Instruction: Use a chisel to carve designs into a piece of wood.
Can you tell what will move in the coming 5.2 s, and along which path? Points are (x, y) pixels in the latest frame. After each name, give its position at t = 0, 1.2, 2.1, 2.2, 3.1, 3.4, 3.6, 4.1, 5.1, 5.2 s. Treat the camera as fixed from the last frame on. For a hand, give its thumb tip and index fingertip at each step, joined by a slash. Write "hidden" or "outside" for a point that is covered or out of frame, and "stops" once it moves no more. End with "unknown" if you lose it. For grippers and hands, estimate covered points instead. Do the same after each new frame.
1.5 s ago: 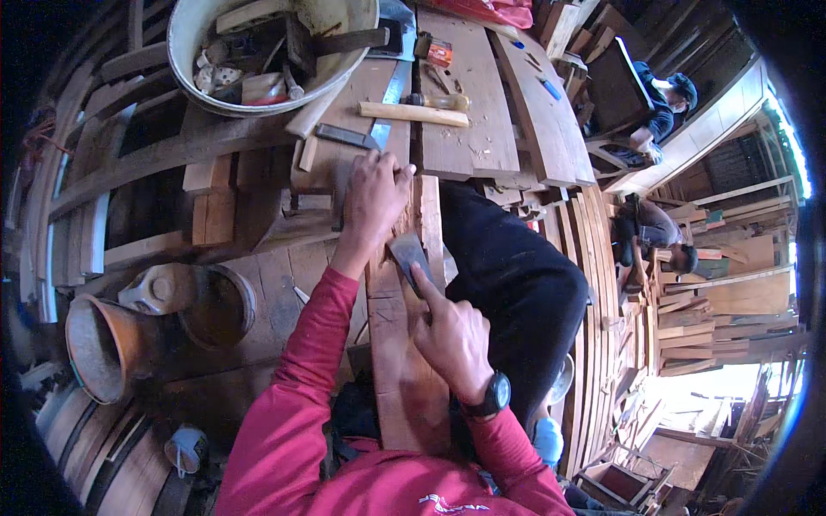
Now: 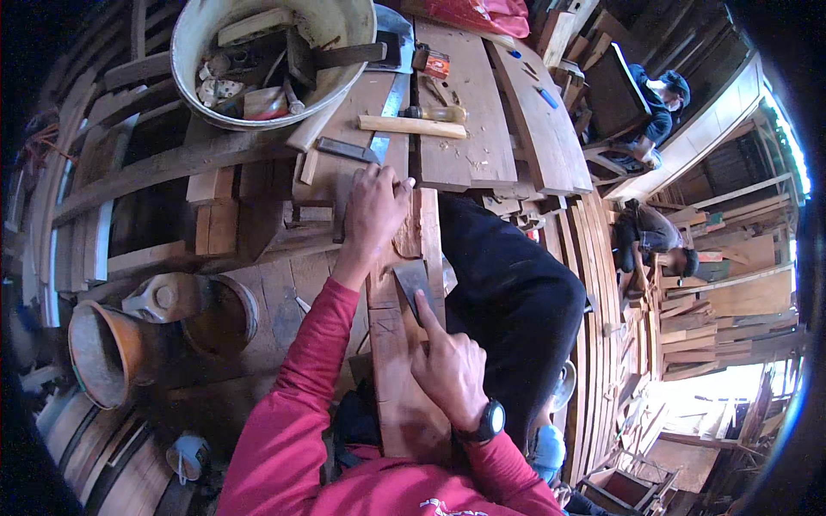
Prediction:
wide flat steel chisel: (414, 285) (412, 279) (409, 269) (407, 266) (406, 264) (407, 264) (408, 270) (412, 280) (413, 374) (402, 339)
right hand: (423, 337)/(421, 286) (421, 321)/(422, 292) (420, 316)/(419, 277) (417, 307)/(415, 273) (413, 313)/(415, 278) (415, 309)/(416, 278) (418, 313)/(418, 279) (423, 322)/(423, 290) (423, 420)/(421, 378) (411, 391)/(413, 346)

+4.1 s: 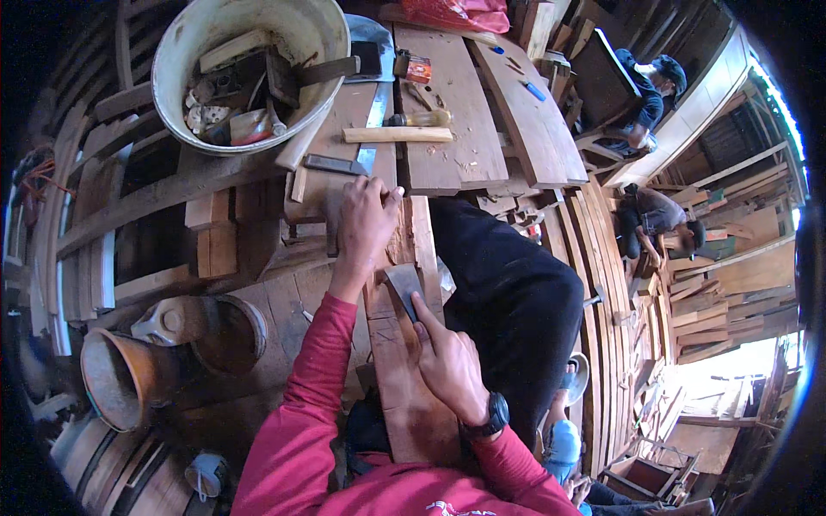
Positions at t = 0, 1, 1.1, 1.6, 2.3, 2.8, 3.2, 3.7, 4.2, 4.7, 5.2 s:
wide flat steel chisel: (407, 288) (416, 379) (402, 346) (389, 355) (374, 344) (384, 386) (387, 388) (394, 385) (406, 394) (391, 364) (391, 347)
left hand: (399, 190)/(381, 198) (394, 182)/(372, 190) (391, 185)/(372, 194) (380, 180)/(354, 188) (380, 177)/(355, 184) (375, 176)/(352, 183) (378, 173)/(355, 181) (378, 176)/(361, 179) (387, 177)/(365, 176) stops
right hand: (421, 328)/(419, 296) (429, 425)/(424, 384) (415, 397)/(414, 352) (392, 416)/(400, 363) (376, 399)/(382, 345) (396, 443)/(395, 392) (401, 437)/(396, 394) (402, 434)/(401, 387) (424, 443)/(415, 398) (397, 415)/(401, 369) (402, 396)/(400, 354)

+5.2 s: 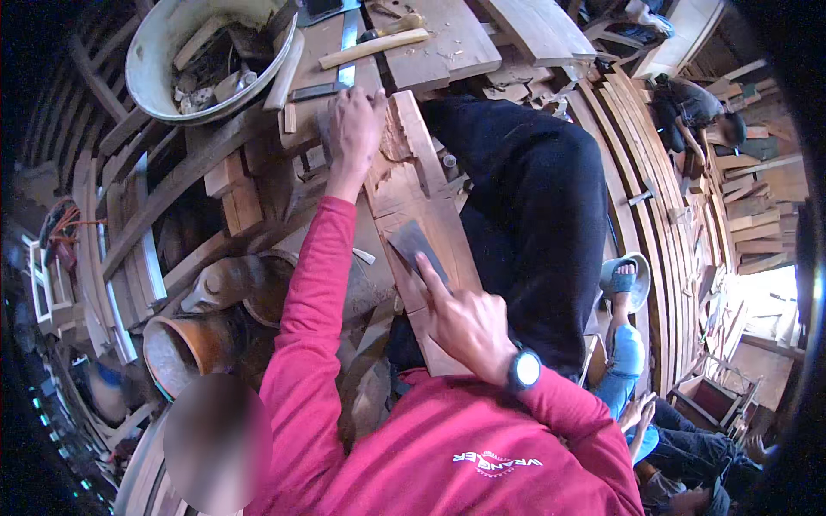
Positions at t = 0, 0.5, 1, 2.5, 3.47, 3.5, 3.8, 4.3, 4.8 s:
wide flat steel chisel: (416, 248) (430, 242) (439, 233) (474, 257) (471, 266) (468, 258) (464, 252) (468, 266) (464, 250)
left hand: (381, 90)/(363, 97) (385, 92)/(363, 98) (380, 93)/(359, 104) (373, 94)/(352, 103) stops
right hand: (435, 300)/(426, 254) (451, 310)/(444, 248) (460, 297)/(452, 237) (492, 297)/(483, 264) (484, 299)/(475, 267) (483, 296)/(474, 265) (485, 288)/(472, 260) (485, 303)/(474, 273) (480, 286)/(470, 256)

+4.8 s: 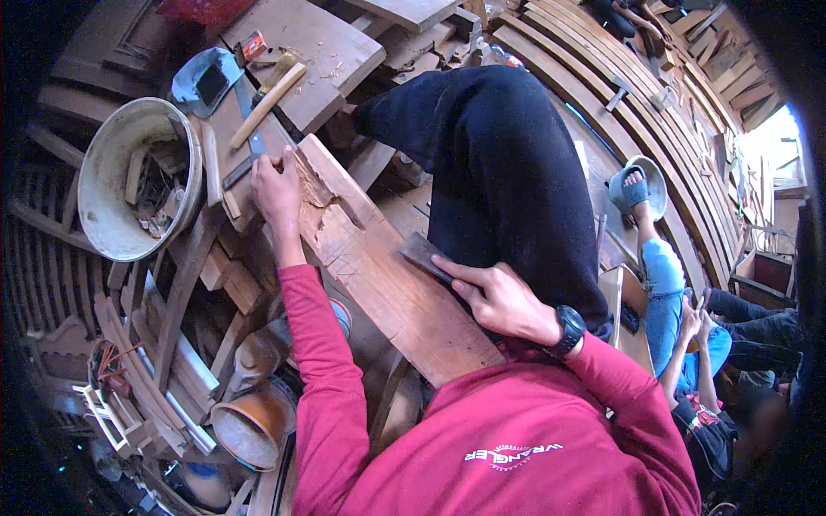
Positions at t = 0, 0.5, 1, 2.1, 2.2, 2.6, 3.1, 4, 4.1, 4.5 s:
wide flat steel chisel: (426, 257) (413, 245) (403, 238) (410, 245) (391, 222) (402, 236) (400, 239) (372, 209) (375, 218) (370, 200)
right hand: (456, 285)/(436, 259) (430, 278)/(422, 242) (423, 271)/(417, 244) (430, 275)/(422, 247) (403, 250)/(400, 220) (417, 263)/(411, 237) (416, 274)/(413, 242) (388, 243)/(385, 211) (397, 245)/(391, 217) (389, 219)/(376, 197)

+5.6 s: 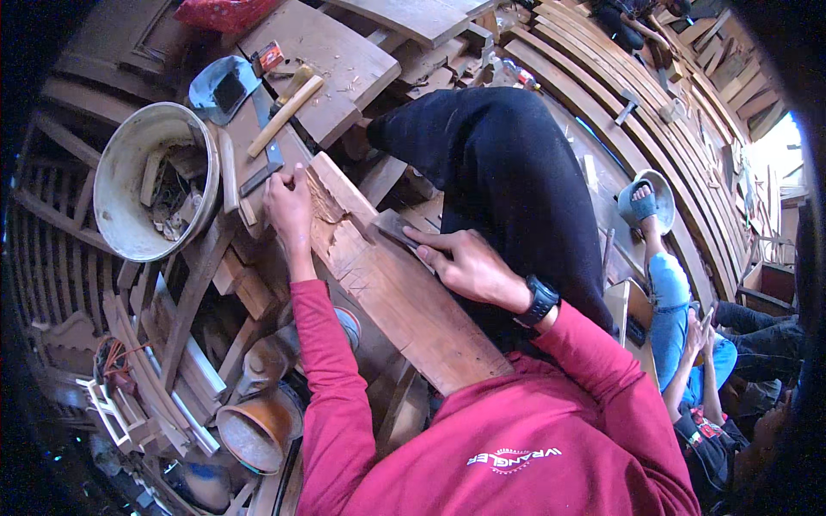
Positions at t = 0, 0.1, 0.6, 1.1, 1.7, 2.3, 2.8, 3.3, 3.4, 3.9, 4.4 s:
wide flat steel chisel: (399, 231) (393, 229) (381, 210) (367, 191) (363, 187) (369, 191) (355, 178) (353, 171) (343, 163) stops
right hand: (421, 249)/(408, 229) (415, 249)/(402, 228) (404, 226)/(390, 204) (386, 208)/(376, 188) (383, 202)/(376, 184) (387, 203)/(376, 181) (376, 193)/(369, 178) (372, 183)/(364, 163) (361, 175)/(355, 158) stops

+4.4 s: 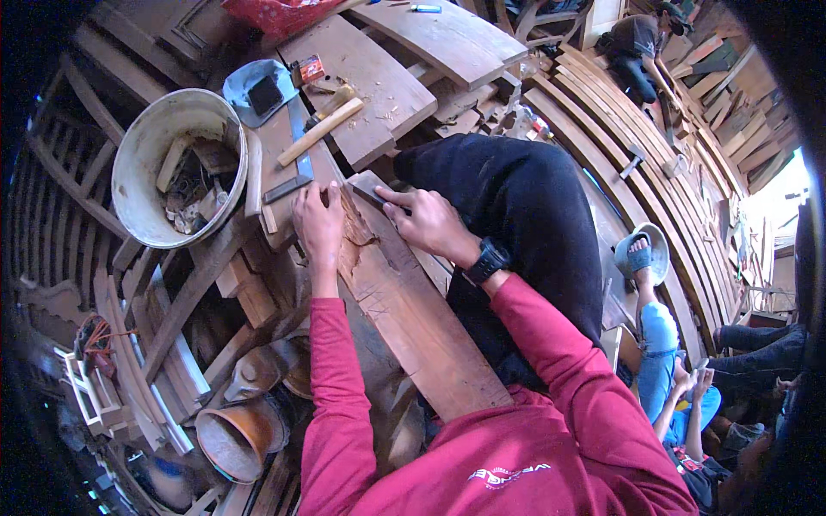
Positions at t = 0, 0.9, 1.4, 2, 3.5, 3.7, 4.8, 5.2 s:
wide flat steel chisel: (372, 188) (383, 213) (367, 205) (381, 213) (375, 190) (372, 188) (386, 199) (383, 207)
left hand: (332, 180)/(323, 189) (323, 181)/(318, 190) (315, 189)/(311, 189) (316, 183)/(312, 190) (328, 183)/(324, 188) stops
right hand: (388, 205)/(380, 184) (399, 236)/(392, 211) (387, 235)/(373, 207) (398, 240)/(391, 219) (391, 212)/(386, 193) (389, 212)/(380, 192) (400, 222)/(395, 202) (400, 234)/(391, 208)

